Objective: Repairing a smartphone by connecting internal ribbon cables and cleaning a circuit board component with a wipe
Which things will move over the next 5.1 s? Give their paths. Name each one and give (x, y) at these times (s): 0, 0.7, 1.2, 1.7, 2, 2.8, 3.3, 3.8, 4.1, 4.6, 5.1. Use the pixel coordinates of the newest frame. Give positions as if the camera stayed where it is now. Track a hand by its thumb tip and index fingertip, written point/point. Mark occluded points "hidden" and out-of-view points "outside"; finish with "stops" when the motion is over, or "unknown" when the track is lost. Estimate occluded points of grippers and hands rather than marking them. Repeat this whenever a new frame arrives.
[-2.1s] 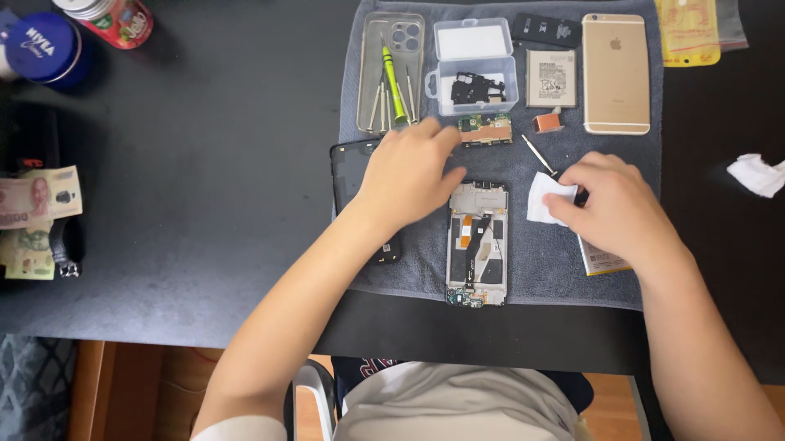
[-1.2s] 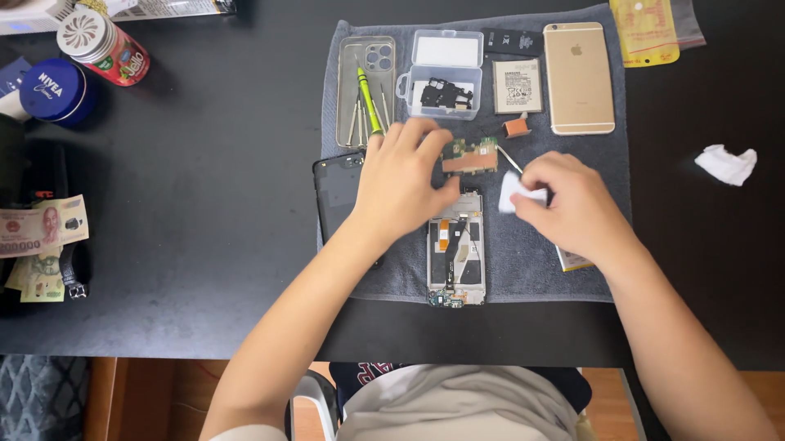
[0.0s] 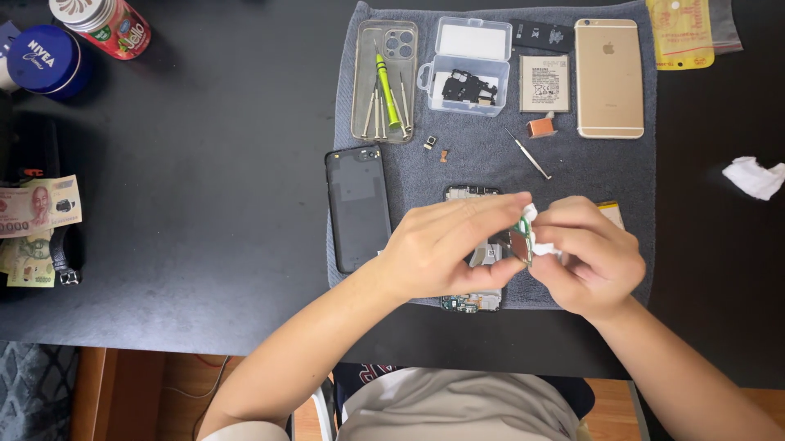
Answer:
green circuit board with copper shield: (521, 238) (516, 220) (524, 230) (519, 234) (510, 228) (516, 229) (510, 226) (522, 247) (525, 238) (517, 227) (516, 230)
white cleaning wipe: (537, 233) (525, 228) (535, 229) (526, 238) (521, 230) (529, 232) (560, 217) (537, 237) (532, 243) (532, 228) (537, 218)
left hand: (524, 254)/(519, 214) (514, 249)/(524, 188) (516, 247)/(534, 210) (509, 243)/(526, 213) (515, 248)/(518, 207) (510, 243)/(519, 207) (498, 237)/(515, 204) (513, 259)/(528, 223) (517, 257)/(523, 221) (505, 248)/(507, 208) (501, 248)/(506, 211)
right hand: (532, 245)/(535, 238) (529, 249)/(527, 242) (540, 243)/(538, 247) (534, 242)/(527, 245) (535, 257)/(525, 246) (522, 243)/(530, 245) (549, 220)/(558, 221) (545, 249)/(534, 244) (544, 252)/(530, 248) (541, 237)/(531, 235) (547, 225)/(535, 225)

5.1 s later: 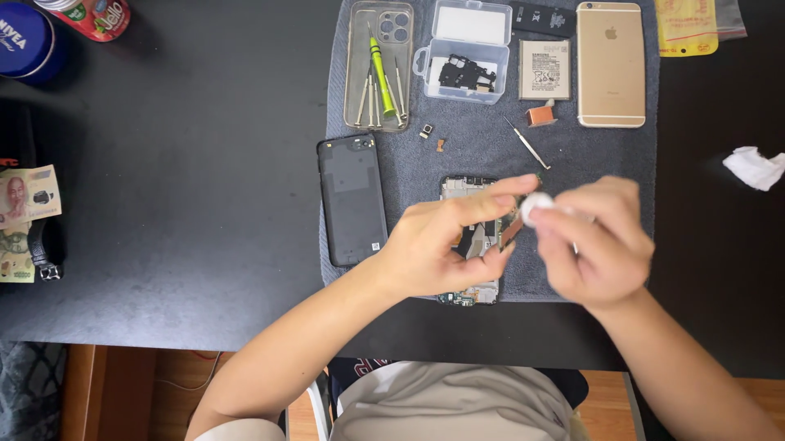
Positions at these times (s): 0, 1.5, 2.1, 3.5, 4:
white cleaning wipe: (537, 208) (553, 196) (535, 222) (542, 205) (531, 224)
right hand: (548, 216)/(536, 216) (559, 206)/(549, 203) (543, 236)/(529, 231) (556, 214)/(540, 211) (541, 238)/(527, 230)

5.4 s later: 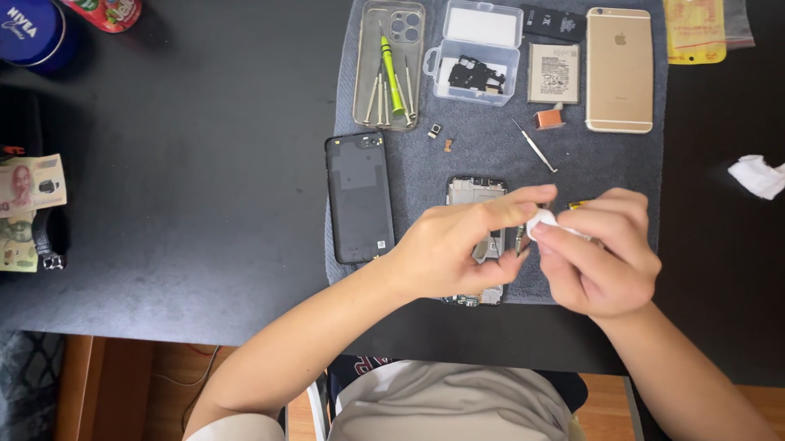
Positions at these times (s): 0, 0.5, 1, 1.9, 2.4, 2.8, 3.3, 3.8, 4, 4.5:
green circuit board with copper shield: (525, 233) (534, 232) (517, 217) (536, 208) (518, 219) (503, 183) (521, 229) (505, 243) (504, 238) (504, 223)
white cleaning wipe: (541, 223) (566, 198) (623, 178) (574, 223) (546, 224) (568, 184) (541, 220) (529, 224) (537, 209) (575, 201)
left hand: (516, 246)/(528, 212) (514, 249)/(529, 222) (514, 234)/(530, 189) (529, 247)/(527, 193) (529, 253)/(528, 196) (509, 211)/(505, 135) (516, 219)/(547, 185) (513, 214)/(546, 222) (512, 211)/(539, 225) (502, 198)/(535, 199)
right hand: (551, 237)/(536, 230) (571, 214)/(562, 204) (622, 186)/(619, 175) (567, 202)/(558, 205) (535, 219)/(523, 205) (560, 193)/(569, 178) (541, 227)/(531, 230) (531, 236)/(517, 229) (546, 219)/(529, 214) (574, 212)/(570, 206)

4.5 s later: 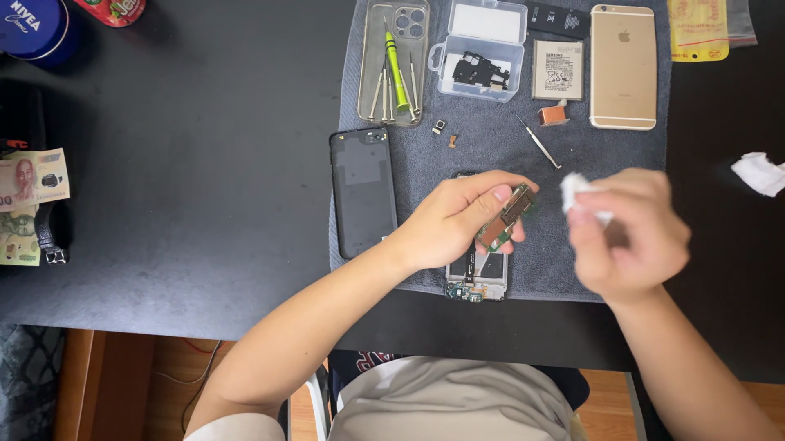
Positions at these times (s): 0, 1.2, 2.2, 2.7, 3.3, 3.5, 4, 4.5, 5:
green circuit board with copper shield: (507, 217) (507, 216) (515, 206) (522, 207) (520, 207) (519, 206) stops
white cleaning wipe: (578, 195) (523, 213) (514, 219) (519, 220) (521, 215) (517, 218) (509, 225) stops
left hand: (505, 192)/(538, 193) (508, 189)/(536, 190) (503, 189)/(534, 180) (508, 191)/(534, 172) (509, 190)/(531, 173) (506, 190)/(529, 173) (502, 186)/(526, 170) stops
right hand: (577, 206)/(573, 199) (542, 224)/(529, 222) (520, 222)/(506, 228) (528, 222)/(507, 227) (531, 217)/(513, 220) (525, 220)/(505, 224) (515, 229)/(501, 235) stops

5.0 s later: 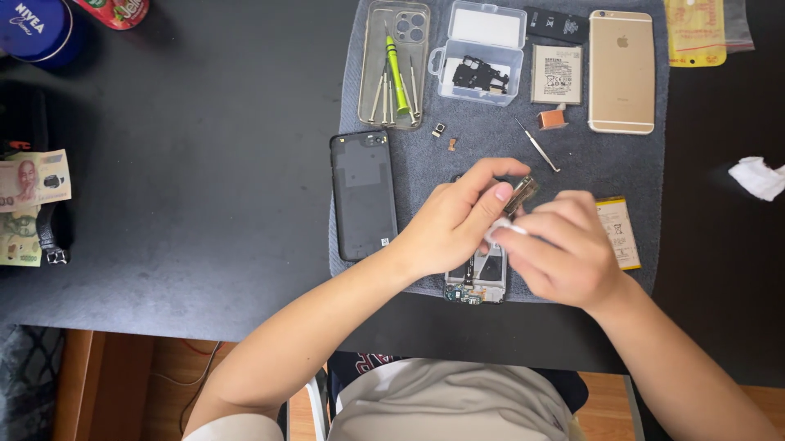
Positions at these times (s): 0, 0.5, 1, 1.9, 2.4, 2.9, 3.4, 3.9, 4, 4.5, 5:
white cleaning wipe: (502, 229) (509, 218) (521, 209) (528, 204) (528, 203) (532, 200) (535, 198) (554, 200) (523, 213) (516, 212) (515, 212)
left hand: (499, 188)/(522, 172) (498, 183)/(524, 167) (501, 186)/(532, 172) (503, 192)/(533, 180) (499, 193)/(531, 182) (509, 196)/(538, 185) (503, 186)/(533, 175) (487, 175)/(523, 161) stops
right hand: (512, 233)/(496, 240) (520, 226)/(507, 230) (531, 216)/(514, 217) (537, 212)/(520, 211) (535, 210)/(519, 211) (541, 210)/(526, 207) (545, 202)/(529, 204) (561, 206)/(545, 203) (533, 220)/(520, 221) (526, 218)/(510, 218) (524, 219)/(509, 219)

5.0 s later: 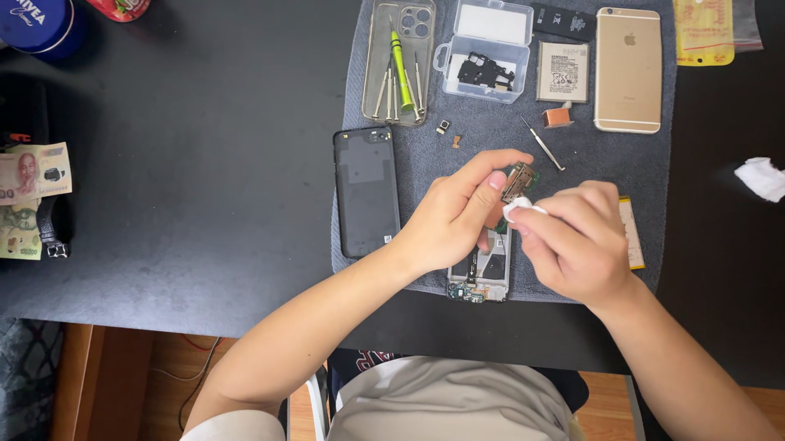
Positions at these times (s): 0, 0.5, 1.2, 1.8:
green circuit board with copper shield: (513, 194) (513, 192) (511, 191) (509, 156)
white cleaning wipe: (520, 209) (516, 214) (520, 211) (608, 159)
left hand: (492, 177)/(524, 160) (494, 173)/(532, 153) (491, 175)/(521, 155) (497, 171)/(492, 129)
right hand: (529, 217)/(513, 216) (526, 218)/(509, 221) (531, 215)/(513, 217) (604, 162)/(605, 151)

